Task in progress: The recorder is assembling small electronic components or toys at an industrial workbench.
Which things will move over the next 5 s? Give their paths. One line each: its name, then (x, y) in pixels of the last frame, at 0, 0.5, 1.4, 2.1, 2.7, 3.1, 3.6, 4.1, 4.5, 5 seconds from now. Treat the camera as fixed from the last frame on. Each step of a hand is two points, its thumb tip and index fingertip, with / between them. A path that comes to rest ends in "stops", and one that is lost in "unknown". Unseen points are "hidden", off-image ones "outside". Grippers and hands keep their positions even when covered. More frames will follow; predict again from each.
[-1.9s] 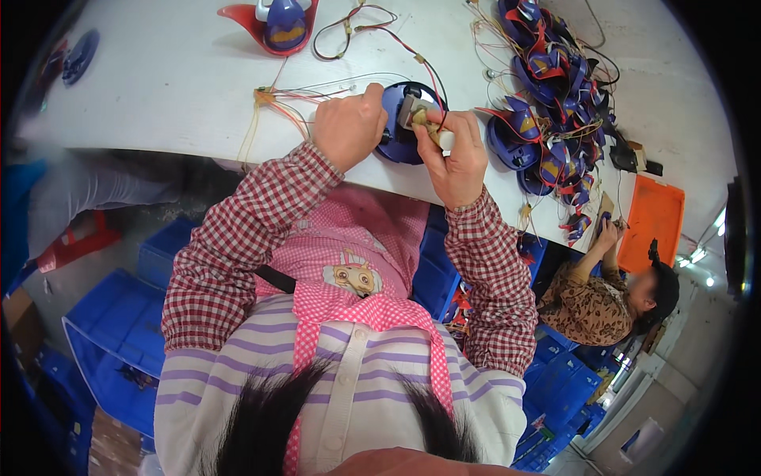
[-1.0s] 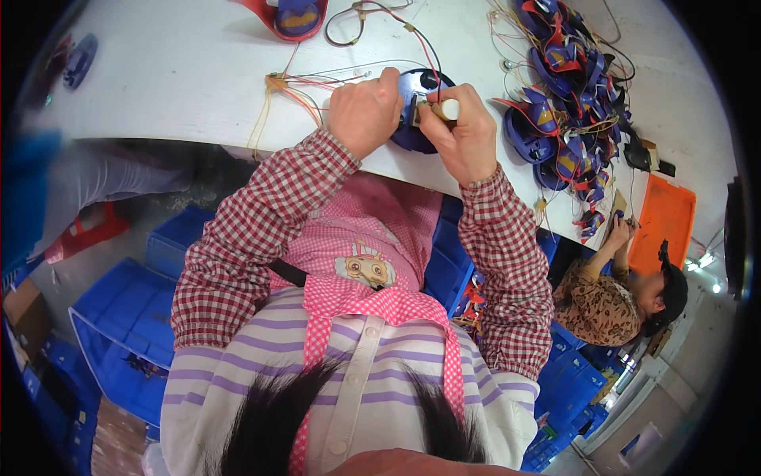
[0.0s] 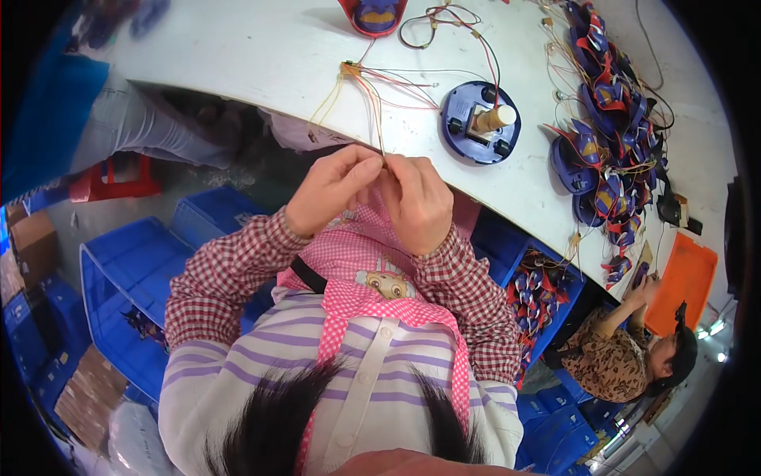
wire harness with small circuit boards: (363, 90) (364, 92) (378, 76) (356, 71) (347, 86) (345, 83) (342, 80) (359, 81) (381, 74) (376, 73)
left hand: (373, 169)/(380, 165) (376, 158)/(383, 167) (350, 62)/(351, 52) (298, 143)/(301, 128) (302, 149)/(315, 133) (304, 139)/(317, 124) (308, 138)/(318, 126) (329, 152)/(340, 140) (385, 164)/(392, 159) (395, 137)/(394, 145)
right hand: (387, 175)/(393, 151) (392, 183)/(396, 161) (427, 132)/(413, 121) (417, 126)/(404, 119) (358, 71)/(359, 53) (357, 60)/(361, 55) (353, 58)/(358, 53) (392, 103)/(395, 80) (396, 164)/(401, 147) (400, 161)/(401, 146)

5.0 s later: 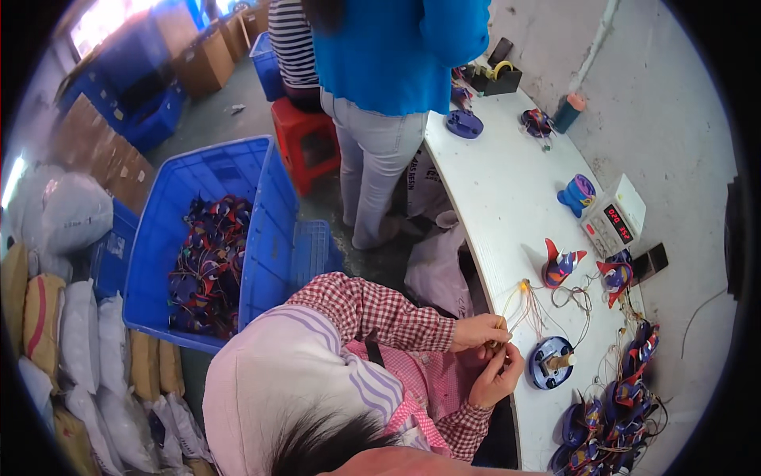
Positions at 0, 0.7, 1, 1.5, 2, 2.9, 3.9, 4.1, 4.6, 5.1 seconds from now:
wired battery test plug with cream handle: (560, 361) (560, 361) (560, 361) (560, 361) (560, 361) (560, 361) (554, 367) (566, 370) (593, 354) (591, 357)
wire harness with small circuit boards: (524, 300) (520, 300) (523, 300) (523, 298) (528, 295) (538, 297) (538, 297) (538, 297) (538, 297) (524, 281)
left hand: (508, 339)/(502, 343) (491, 341)/(488, 341) (491, 339)/(488, 341) (495, 337)/(491, 339) (508, 329)/(504, 329) (517, 345)/(533, 319) (527, 381)/(563, 338) (530, 379)/(564, 339) (525, 287)/(528, 253) (551, 284)/(552, 252)
right hand: (501, 352)/(508, 345) (491, 355)/(498, 350) (489, 355)/(496, 350) (491, 354)/(498, 349) (497, 351)/(508, 345) (590, 464)/(576, 426) (543, 362)/(557, 356) (562, 364)/(571, 360) (588, 348)/(597, 351) (511, 286)/(524, 283)

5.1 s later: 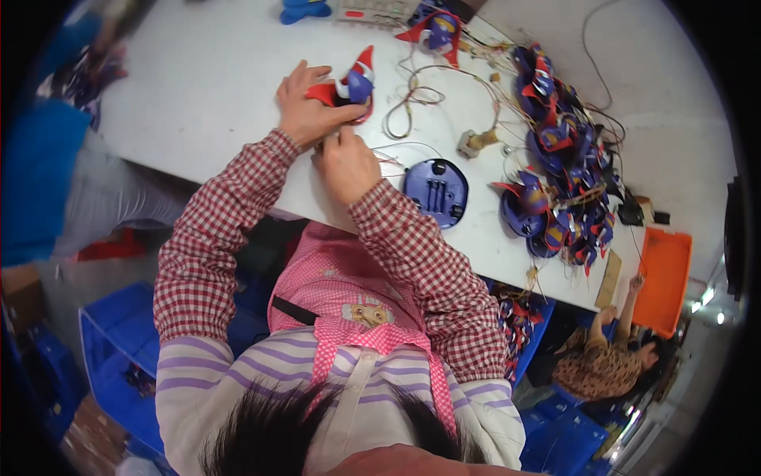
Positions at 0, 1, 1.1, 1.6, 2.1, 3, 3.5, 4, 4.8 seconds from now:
round blue toy base: (435, 193) (408, 199) (368, 174) (229, 17) outside outside outside outside hidden
purple horned toy head with red collar: (352, 90) (403, 167) (353, 131) outside stops
wire harness with small circuit boards: (323, 149) (368, 234) (345, 225) (223, 41) (237, 25) (237, 25) (237, 25) (237, 25) hidden
round blue toy base: (522, 214) (522, 214) (522, 214) (522, 214) (518, 217) (521, 219) (513, 249) (476, 213) (464, 196)
purple horned toy head with red collar: (530, 193) (530, 193) (530, 193) (530, 193) (530, 193) (550, 165) (549, 209) (339, 116) (329, 104)
wire harness with small circuit boards: hidden hidden hidden hidden hidden (547, 198) (517, 233) (346, 198) (331, 235)
left hand: (360, 110)/(332, 75) (396, 185)/(396, 143) (359, 157)/(360, 118) (224, 9)/(218, 11) (360, 145)/(377, 116) (535, 187)/(552, 148) (513, 245)/(572, 180) (328, 117)/(354, 108) (448, 165)/(437, 147)
right hand: (320, 155)/(330, 138) (428, 154)/(442, 137) (401, 146)/(418, 121) (420, 243)/(426, 233) (527, 235)/(516, 232) (531, 230)/(525, 229) (528, 258)/(523, 249) (490, 229)/(482, 225) (474, 136)/(488, 128)

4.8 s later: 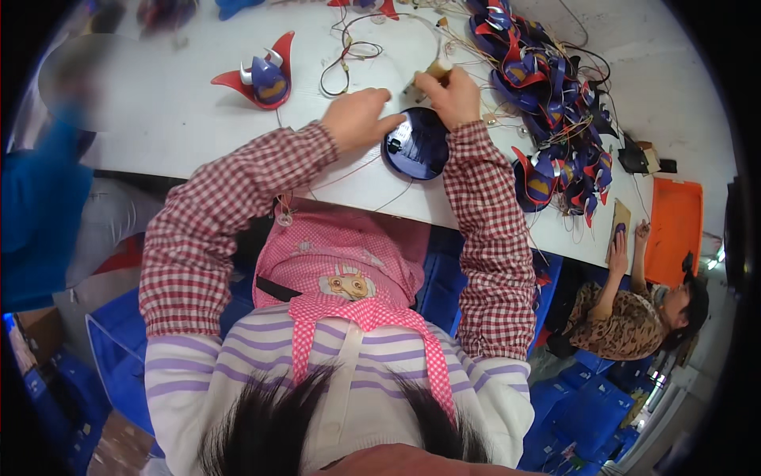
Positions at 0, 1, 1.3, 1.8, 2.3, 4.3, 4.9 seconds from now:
wired battery test plug with cream handle: (428, 80) (413, 136) (411, 148) (407, 142) stops
wire harness with small circuit boards: (284, 205) (284, 205) (284, 205) (284, 205) (277, 164) stops
left hand: (396, 116)/(383, 100) (380, 117)/(378, 112) (380, 118)/(379, 114) (313, 130)/(317, 117) (279, 221)/(281, 204) (283, 227)/(287, 219) (286, 230)/(290, 219)
right hand: (419, 81)/(438, 72) (414, 146)/(423, 130) (408, 152)/(416, 137) (411, 163)/(425, 139) (293, 223)/(298, 198) (292, 131)/(304, 131) (288, 144)/(295, 132)

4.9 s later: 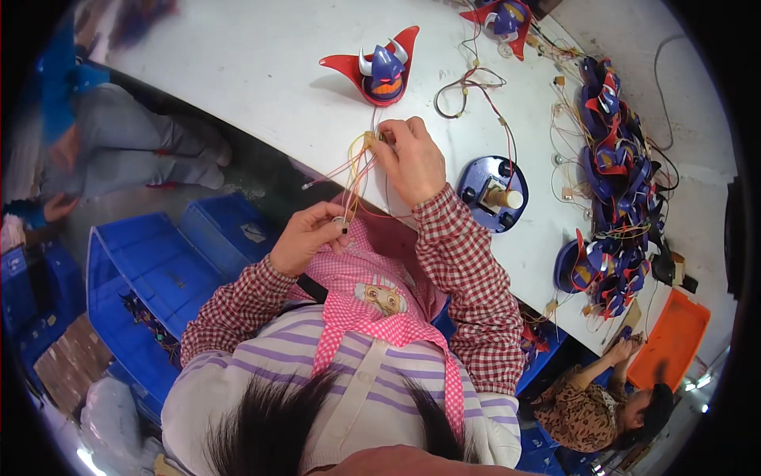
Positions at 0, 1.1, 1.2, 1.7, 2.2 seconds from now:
left hand: (342, 228)/(349, 217) (333, 207)/(338, 200) (341, 211)/(343, 208) (359, 215)/(358, 221) (361, 212)/(362, 218)
right hand: (377, 143)/(387, 133) (341, 235)/(346, 219) (348, 236)/(356, 222) (368, 240)/(373, 231) (371, 238)/(372, 229)

